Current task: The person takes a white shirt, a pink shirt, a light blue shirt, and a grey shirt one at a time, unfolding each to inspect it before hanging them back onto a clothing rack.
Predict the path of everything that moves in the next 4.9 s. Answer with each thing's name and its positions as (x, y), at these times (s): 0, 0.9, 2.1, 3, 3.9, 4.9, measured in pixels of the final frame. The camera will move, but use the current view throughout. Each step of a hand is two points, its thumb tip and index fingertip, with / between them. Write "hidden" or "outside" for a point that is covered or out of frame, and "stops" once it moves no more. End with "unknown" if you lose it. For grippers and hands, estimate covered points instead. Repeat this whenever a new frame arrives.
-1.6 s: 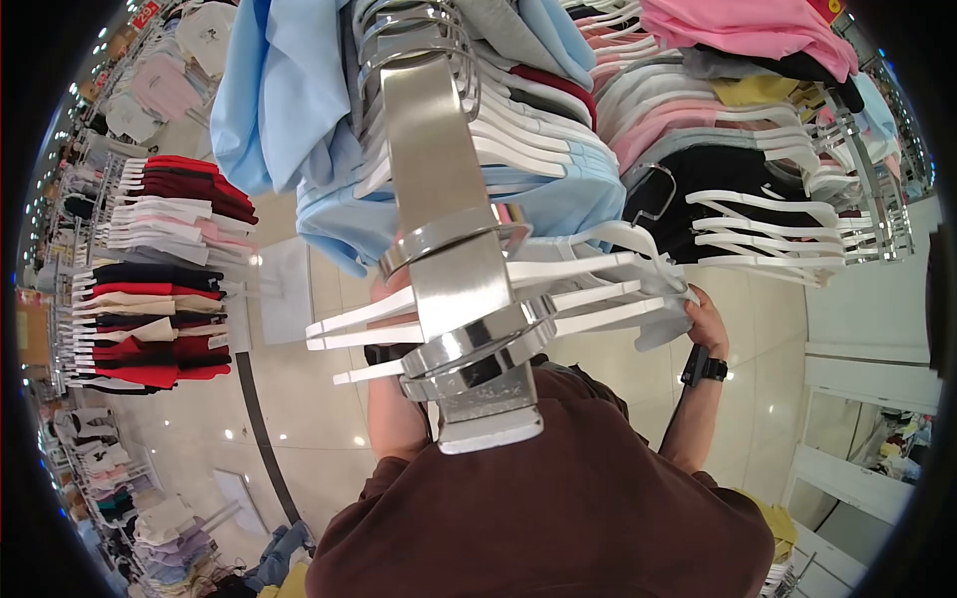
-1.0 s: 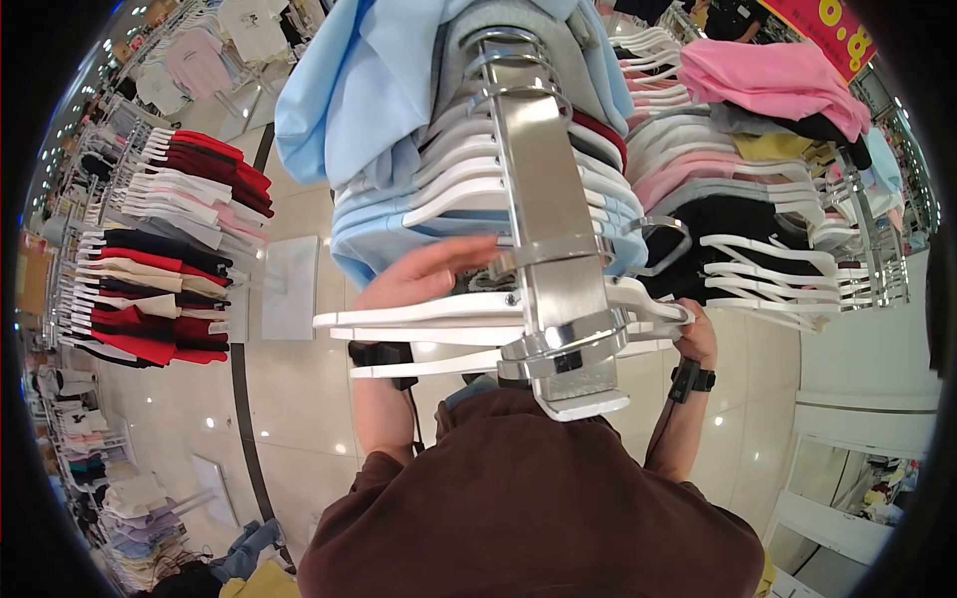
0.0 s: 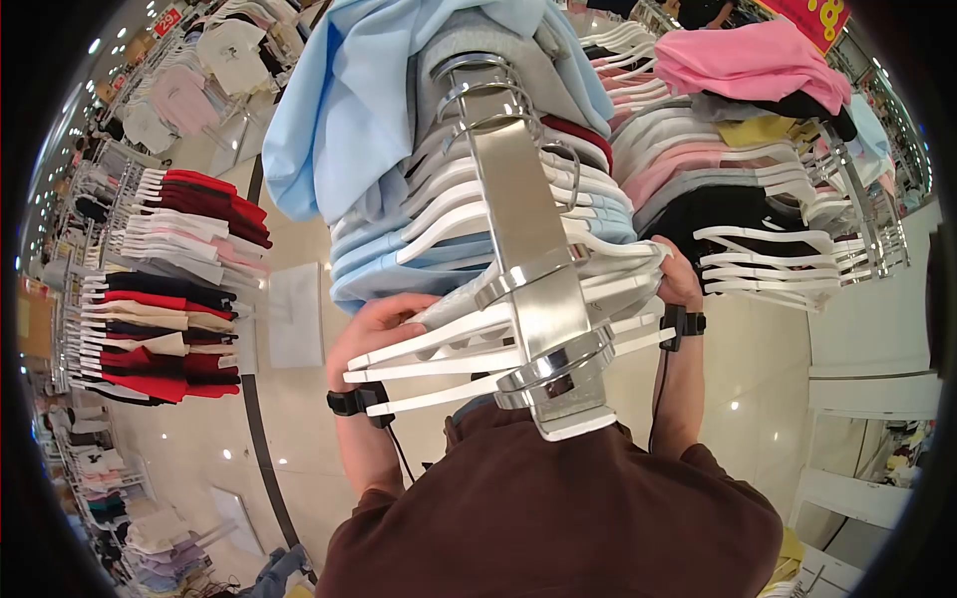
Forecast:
grey shirt: (471, 299) (464, 296) (462, 274) stops
white hanger: (576, 247) (509, 257) (486, 180) stops
light blue shirt with round graphic: (314, 120) (314, 120) (314, 120) (257, 109) hidden (568, 449)
left hand: (418, 327)/(436, 301) (335, 311)/(374, 289) (280, 263)/(278, 236) (215, 126)/(210, 100) unknown
right hand: (655, 250)/(643, 240) (681, 267)/(631, 253) (622, 269)/(605, 261) (619, 338)/(607, 343) (635, 375)/(625, 381) (573, 474)/(554, 445)

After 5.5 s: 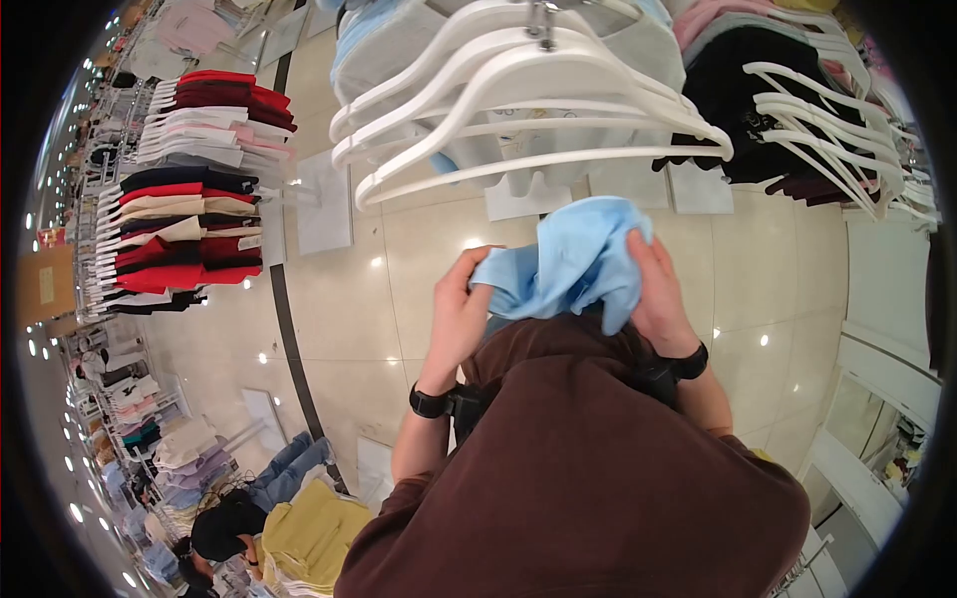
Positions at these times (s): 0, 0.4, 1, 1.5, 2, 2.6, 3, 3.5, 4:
light blue shirt with round graphic: (568, 269) (505, 261) (427, 274) (498, 270) (523, 253) (479, 251) (461, 265) (472, 253) (480, 271)
white hanger: (516, 15) (516, 15) (516, 15) (516, 15) (516, 15) (516, 15) (516, 15) (516, 19) outside
left hand: (490, 279)/(498, 251) (383, 266)/(389, 252) (467, 283)/(464, 268) (435, 270)/(436, 259) (466, 282)/(466, 285) (412, 260)/(410, 249) (426, 253)/(431, 247) (431, 262)/(436, 256) (439, 262)/(445, 255)
right hand: (632, 231)/(608, 226) (611, 271)/(610, 279) (494, 280)/(473, 246) (563, 246)/(545, 240) (583, 230)/(572, 216) (572, 250)/(569, 241) (660, 206)/(650, 179) (584, 10)/(539, 1) outside

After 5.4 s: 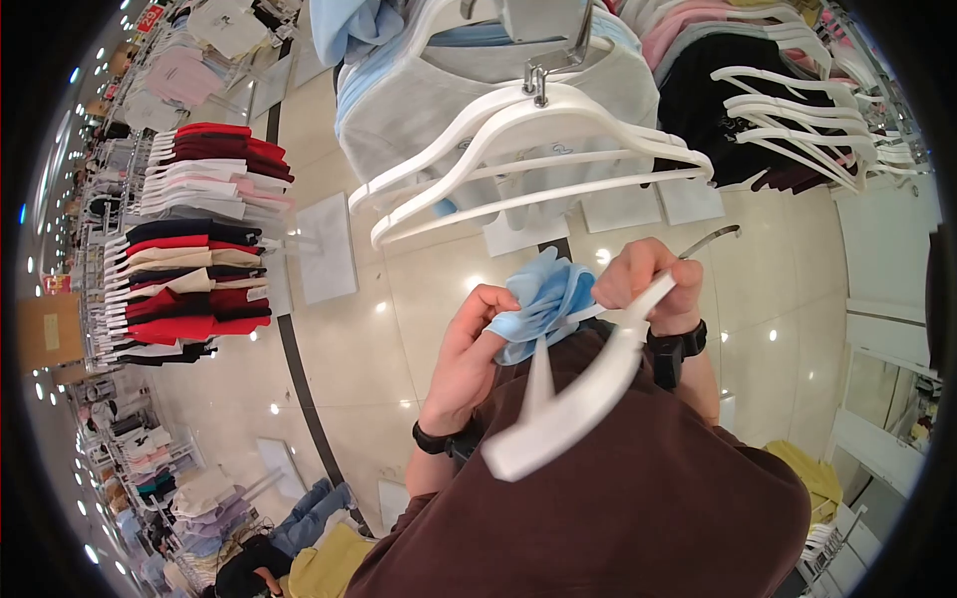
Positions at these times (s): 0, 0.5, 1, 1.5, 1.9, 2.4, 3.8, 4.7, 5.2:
light blue shirt with round graphic: (541, 303) (519, 315) (477, 289) (539, 274) (509, 294) (529, 295) (590, 152) (505, 178) (505, 178)
light blue shirt with lettering: (351, 27) (351, 27) (351, 27) (351, 27) (351, 27) (351, 27) (351, 27) (351, 27) outside
white hanger: (636, 317) (611, 300) (567, 284) (561, 298) (553, 291) (590, 291) (628, 62) (514, 58) (514, 58)
white hanger: (526, 96) (526, 96) (526, 96) (526, 96) (526, 96) (526, 96) (524, 183) (517, 108) (517, 108)
white hanger: (540, 115) (540, 115) (540, 115) (540, 115) (540, 115) (540, 115) (559, 212) (554, 126) (554, 126)
left hand: (512, 321)/(514, 305) (508, 332)/(510, 315) (404, 303)/(400, 291) (484, 307)/(482, 292) (488, 302)/(473, 283) (470, 308)/(460, 302) (473, 322)/(494, 314) (461, 280)/(479, 242) unknown
right hand: (691, 267)/(647, 296) (649, 273)/(608, 304) (581, 274)/(585, 287) (539, 304)/(557, 298) (551, 293)/(557, 291) (603, 285)/(603, 274) (675, 84)/(676, 81) outside unknown

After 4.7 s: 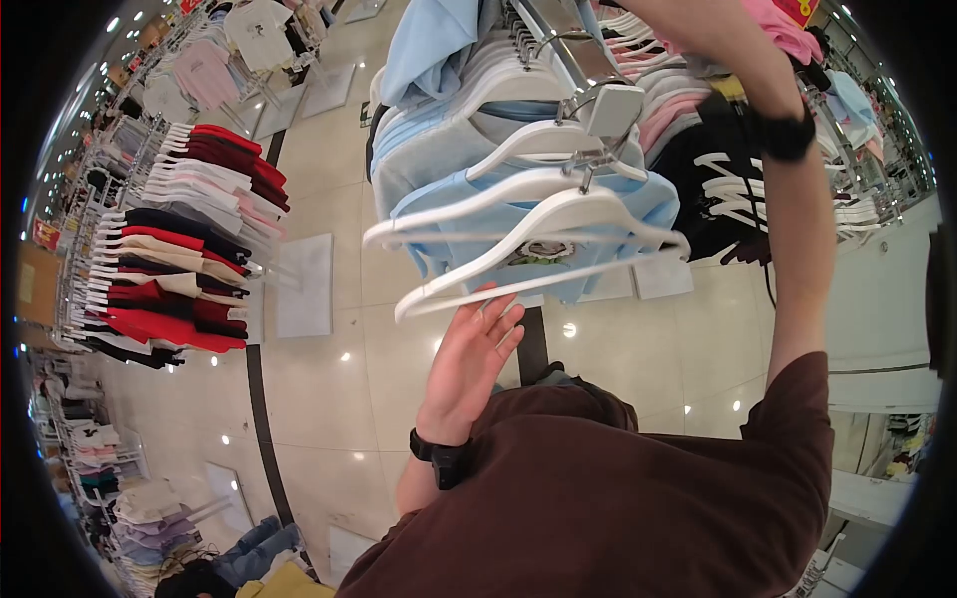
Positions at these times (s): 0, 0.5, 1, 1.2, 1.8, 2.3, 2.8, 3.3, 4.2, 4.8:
light blue shirt with lettering: (434, 45) (501, 9) outside outside (710, 347) (653, 385) (611, 376) (515, 425) (540, 408) (570, 359)

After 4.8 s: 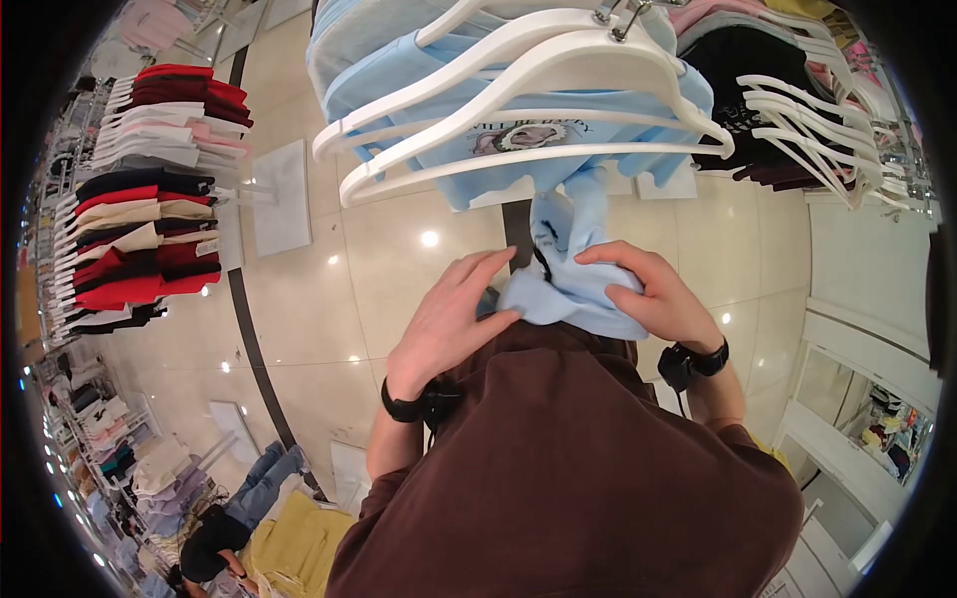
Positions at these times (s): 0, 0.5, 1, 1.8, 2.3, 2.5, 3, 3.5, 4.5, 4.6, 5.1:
light blue shirt with lettering: (571, 277) (590, 244) (570, 247) (489, 263) (521, 249) (538, 229) (552, 212) (502, 281) (490, 298) (496, 286) (544, 255)
left hand: (517, 316)/(513, 258) (542, 317)/(552, 293) (548, 312)/(535, 296) (505, 279)/(528, 265) (501, 230)/(491, 186) (504, 275)/(495, 228) (456, 252)/(467, 236) (453, 299)/(463, 297) (429, 283)/(451, 278) (415, 286)/(440, 276) (525, 297)/(526, 249)
right hand: (614, 290)/(583, 261) (650, 227)/(648, 198) (646, 219)/(634, 199) (515, 350)/(509, 306) (570, 246)/(523, 249) (585, 235)/(537, 228) (608, 217)/(590, 214) (581, 283)/(587, 273) (562, 254)/(539, 255) (576, 242)/(552, 243) (600, 238)/(572, 219)

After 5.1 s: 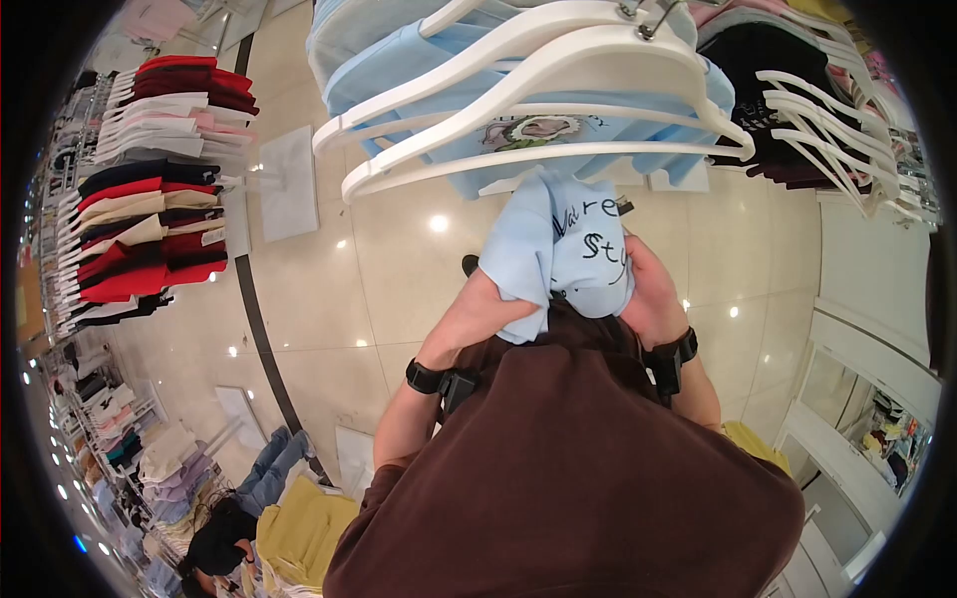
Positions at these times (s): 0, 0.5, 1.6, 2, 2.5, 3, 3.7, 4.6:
light blue shirt with lettering: (556, 254) (511, 271) (465, 257) (418, 238) (450, 265) (471, 272) (454, 267) hidden
white hanger: (606, 16) (606, 16) (606, 16) (606, 16) (591, 24) outside (674, 35) outside
white hanger: (639, 52) (639, 52) (639, 52) (639, 52) (605, 65) (590, 30) (663, 70) (792, 59)
left hand: (535, 298)/(537, 247) (390, 310)/(413, 260) (363, 246)/(380, 230) (417, 256)/(431, 237) (392, 259)/(411, 237) (401, 262)/(426, 240) (404, 259)/(426, 233) unknown
right hand: (614, 238)/(585, 217) (660, 246)/(651, 247) (588, 267)/(574, 256) (700, 131)/(711, 104) (682, 81)/(650, 52) (667, 45)/(653, 36) (715, 56)/outside unknown

